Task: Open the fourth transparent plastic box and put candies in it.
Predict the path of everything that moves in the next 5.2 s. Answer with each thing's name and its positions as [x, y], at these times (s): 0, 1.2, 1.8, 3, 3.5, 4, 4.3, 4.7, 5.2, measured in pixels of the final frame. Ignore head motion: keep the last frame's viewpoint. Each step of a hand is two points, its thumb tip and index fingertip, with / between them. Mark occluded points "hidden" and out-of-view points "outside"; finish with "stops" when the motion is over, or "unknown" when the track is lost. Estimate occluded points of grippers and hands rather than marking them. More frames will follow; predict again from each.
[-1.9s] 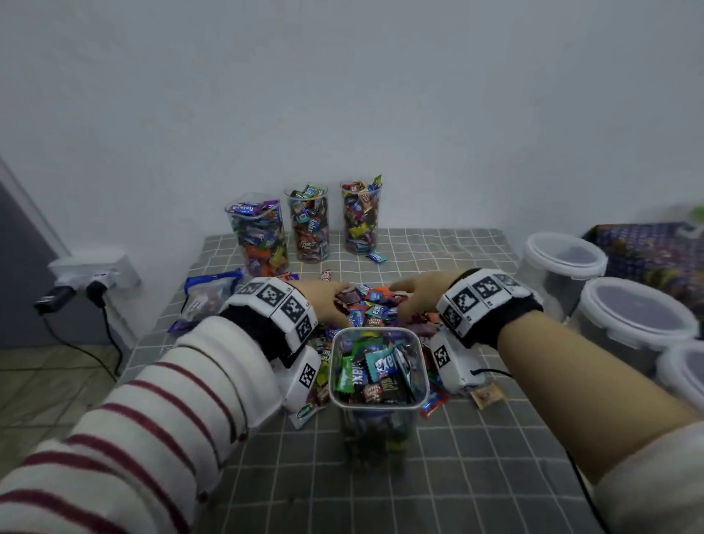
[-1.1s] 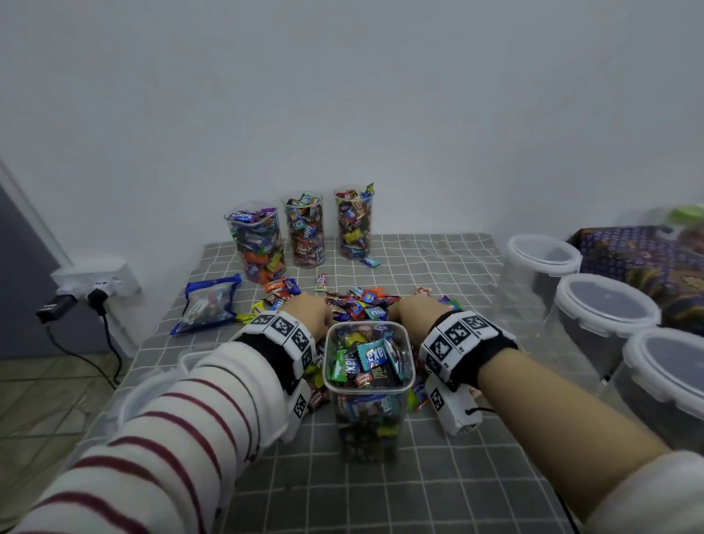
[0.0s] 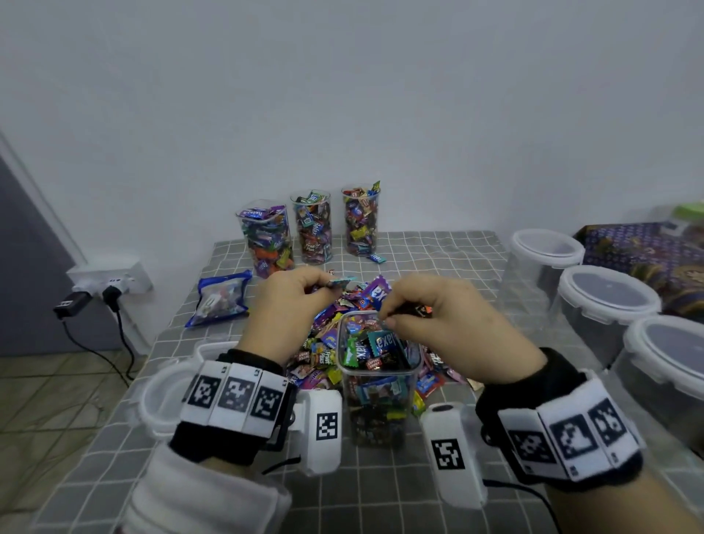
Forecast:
pile of colorful wrapped candies: [347, 319] [347, 319] [347, 319] [364, 314] [360, 314] [401, 309] stops
handful of candies with purple wrapper: hidden hidden hidden hidden [316, 308] [325, 293] [325, 291] [329, 288] [374, 318]
left hand: [339, 285]/[344, 289] [360, 293]/[378, 275] [331, 302]/[354, 294] [330, 342]/[327, 351] [333, 310]/[311, 329] [337, 293]/[319, 308] [335, 293]/[309, 319] [340, 287]/[325, 308] [388, 320]/[398, 290]
right hand: [383, 320]/[379, 322] [377, 387]/[390, 306] [384, 392]/[388, 304] [403, 358]/[400, 351] [414, 326]/[416, 333] [382, 298]/[381, 304] [362, 319]/[348, 314] [388, 404]/[389, 300] [379, 394]/[382, 315]

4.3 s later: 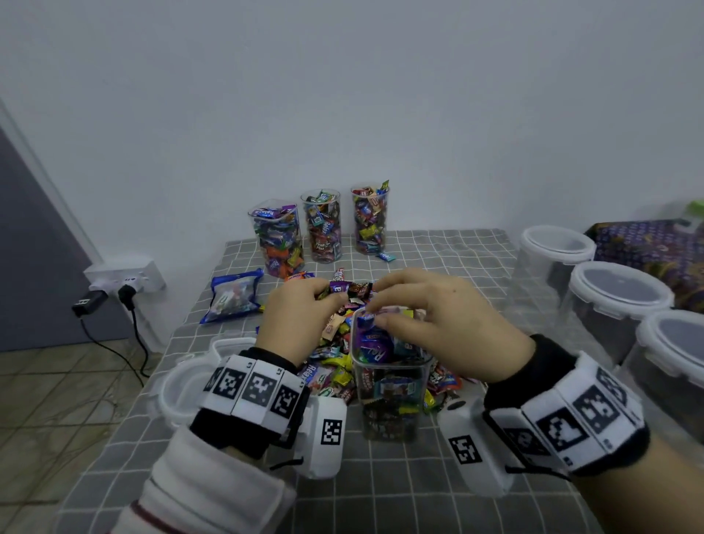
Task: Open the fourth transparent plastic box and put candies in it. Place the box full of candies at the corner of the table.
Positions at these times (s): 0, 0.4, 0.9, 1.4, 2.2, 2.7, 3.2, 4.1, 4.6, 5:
square clear plastic box: [391, 377] [391, 372] [394, 373] [395, 375] [393, 372] [394, 371] [396, 359] [397, 292] [423, 222] [427, 230]
handful of candies with purple wrapper: [338, 287] [342, 284] [387, 313] [397, 328] [393, 342] [393, 342] hidden hidden hidden hidden
left hand: [348, 290]/[322, 314] [352, 283]/[338, 304] [400, 315]/[410, 286] [418, 325]/[410, 313] [378, 307]/[391, 300] [378, 322]/[387, 312] [399, 367]/[366, 286] [402, 297]/[371, 248] [437, 221]/[395, 202] [433, 223]/[394, 208]
right hand: [376, 313]/[361, 309] [402, 396]/[400, 296] [392, 387]/[394, 311] [392, 385]/[391, 312] [390, 387]/[392, 314] [394, 383]/[392, 312] [429, 360]/[429, 333] [423, 375]/[438, 336] stops

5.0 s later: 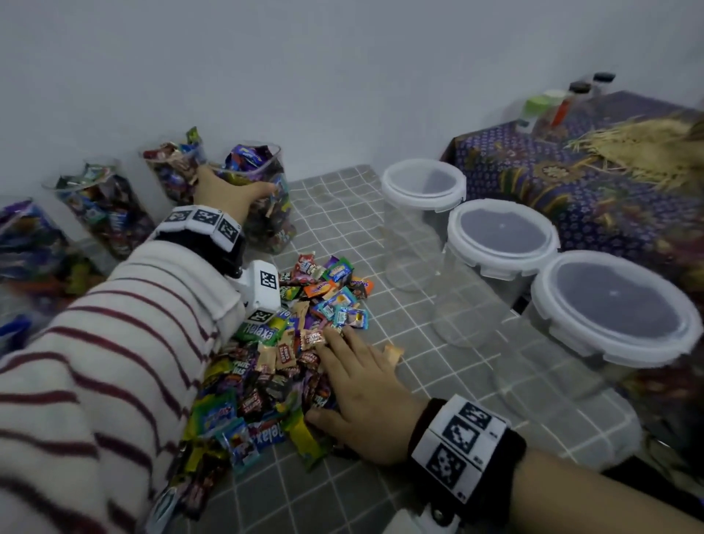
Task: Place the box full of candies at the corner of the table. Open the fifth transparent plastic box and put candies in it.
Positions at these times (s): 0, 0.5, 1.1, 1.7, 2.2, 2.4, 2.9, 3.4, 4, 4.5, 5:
square clear plastic box: [260, 198] [229, 224] stops
round clear plastic box: [416, 233] [416, 233] [417, 235] [298, 228] [195, 532] outside [217, 524] [241, 500] [249, 486] [233, 498] [237, 488]
round clear clip lid: [422, 183] [422, 183] [425, 182] [259, 154] outside outside outside outside outside outside outside
left hand: [274, 181]/[215, 168] [328, 146]/[259, 91] [435, 210]/[395, 165] [305, 209]/[254, 129] outside/[145, 395] outside/[149, 409] outside/[100, 387] [117, 496]/outside [124, 492]/outside [123, 491]/outside outside/[135, 458]
right hand: [304, 405]/[315, 331] [305, 407]/[314, 335] [304, 407]/[311, 336] [307, 405]/[316, 336] [303, 405]/[315, 335] [306, 404]/[314, 335] [295, 401]/[288, 334] [148, 389]/[200, 422] [182, 339]/[245, 363] [201, 483]/[272, 476] [175, 482]/[245, 402]

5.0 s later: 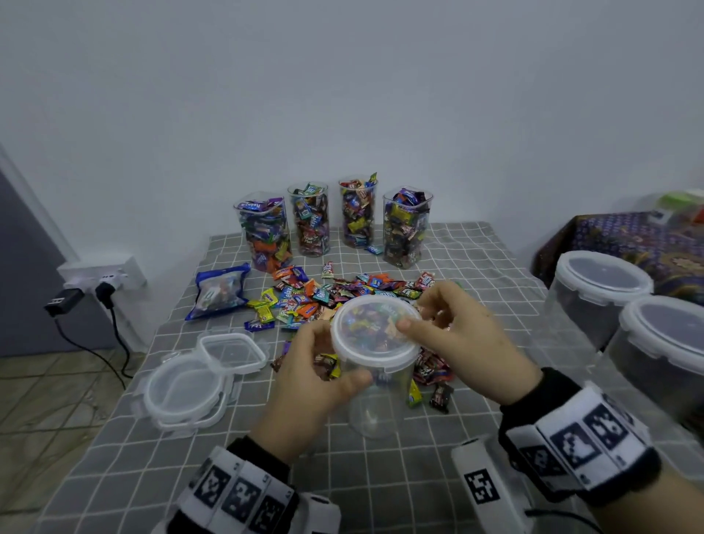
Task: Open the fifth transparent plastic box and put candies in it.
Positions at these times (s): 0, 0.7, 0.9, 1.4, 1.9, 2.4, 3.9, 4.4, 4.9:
round clear clip lid: [376, 330] [375, 301] [350, 312] [188, 307] [209, 350] [193, 350] stops
pile of colorful wrapped candies: [352, 303] [352, 303] [352, 303] [352, 303] [352, 303] [352, 303] [372, 305] [374, 303] [373, 311]
handful of candies with yellow wrapper: hidden hidden hidden hidden hidden hidden hidden [335, 299] [321, 268]
left hand: [378, 377]/[347, 326] [381, 376]/[333, 289] [315, 323]/[315, 287] [159, 314]/[156, 316] [223, 331]/[199, 348] [270, 379]/[262, 377] [349, 323]/[348, 314] [341, 307]/[328, 311] [335, 279]/[335, 280]
right hand: [391, 321]/[414, 312] [364, 347]/[389, 276] [340, 358]/[363, 279] [351, 365]/[350, 303] [354, 371]/[350, 309] [445, 282]/[438, 273] [413, 341]/[413, 307] [437, 312]/[427, 316] [435, 284]/[423, 291]

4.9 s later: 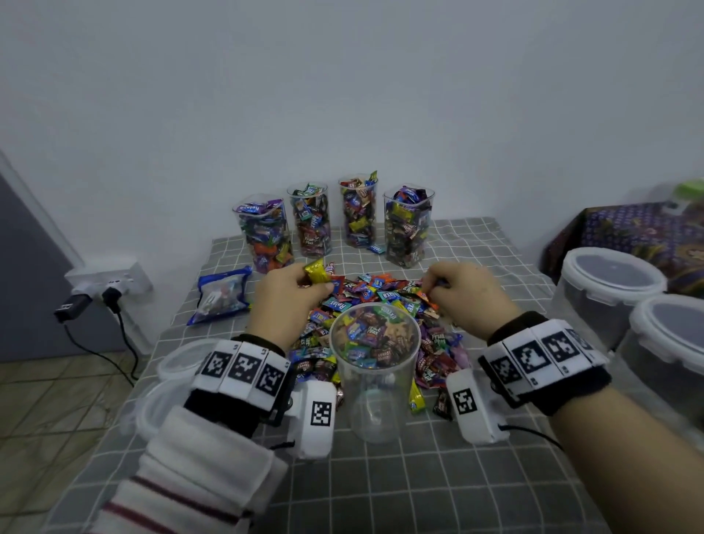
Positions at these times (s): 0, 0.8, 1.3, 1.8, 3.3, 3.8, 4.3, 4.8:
pile of colorful wrapped candies: [368, 319] [368, 319] [368, 319] [368, 319] [361, 328] [364, 334] [363, 348] [363, 348]
handful of candies with yellow wrapper: [318, 272] [317, 278] [335, 274] [365, 314] [376, 413] stops
handful of candies with dark red wrappers: hidden hidden hidden hidden hidden [429, 355] [443, 338] [436, 282]
handful of candies with yellow and black wrappers: hidden hidden hidden hidden hidden hidden [318, 334] [303, 295]
left hand: [332, 283]/[333, 283] [337, 287]/[339, 286] [362, 290]/[366, 286] [379, 322]/[390, 306] [331, 390]/[331, 372] [325, 357]/[321, 368] [315, 334]/[321, 345] [299, 300]/[317, 298]
right hand: [436, 286]/[423, 293] [355, 333]/[339, 342] [359, 390]/[383, 285] [366, 386]/[379, 312] [423, 405]/[406, 342] [436, 359]/[420, 353] [448, 343]/[444, 347] [447, 291]/[441, 297]

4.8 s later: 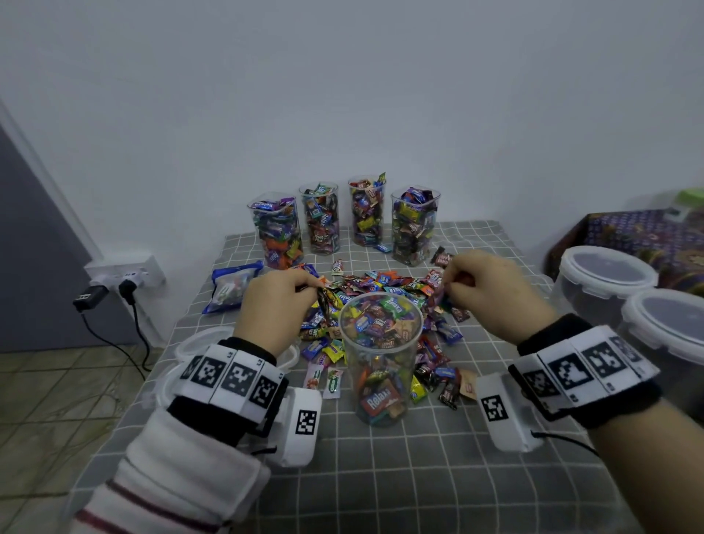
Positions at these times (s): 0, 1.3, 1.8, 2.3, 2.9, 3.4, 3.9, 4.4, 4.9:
pile of colorful wrapped candies: [372, 317] [372, 317] [372, 317] [372, 317] [370, 306] stops
handful of candies with dark red wrappers: [440, 273] [380, 391] hidden hidden hidden hidden hidden hidden hidden
handful of candies with yellow and black wrappers: [313, 286] [322, 272] [389, 304] [386, 388] stops
handful of mixed wrapped candies: hidden hidden hidden hidden hidden hidden hidden [332, 327] [324, 282]
handful of dark wrapped candies: hidden hidden hidden hidden hidden hidden hidden [429, 336] [435, 275]
left hand: [311, 288]/[328, 286] [303, 259]/[322, 256] [371, 288]/[396, 288] [385, 288]/[400, 276] [349, 366]/[345, 312] [338, 382]/[361, 324] [337, 349]/[340, 349] [343, 324]/[346, 325] [335, 284]/[346, 273]
right hand: [450, 282]/[444, 287] [374, 369]/[394, 280] [371, 366]/[385, 299] [370, 366]/[389, 301] [409, 398]/[401, 319] [408, 395]/[389, 344] [405, 356]/[388, 345] [416, 336]/[411, 335] [432, 279]/[418, 273]

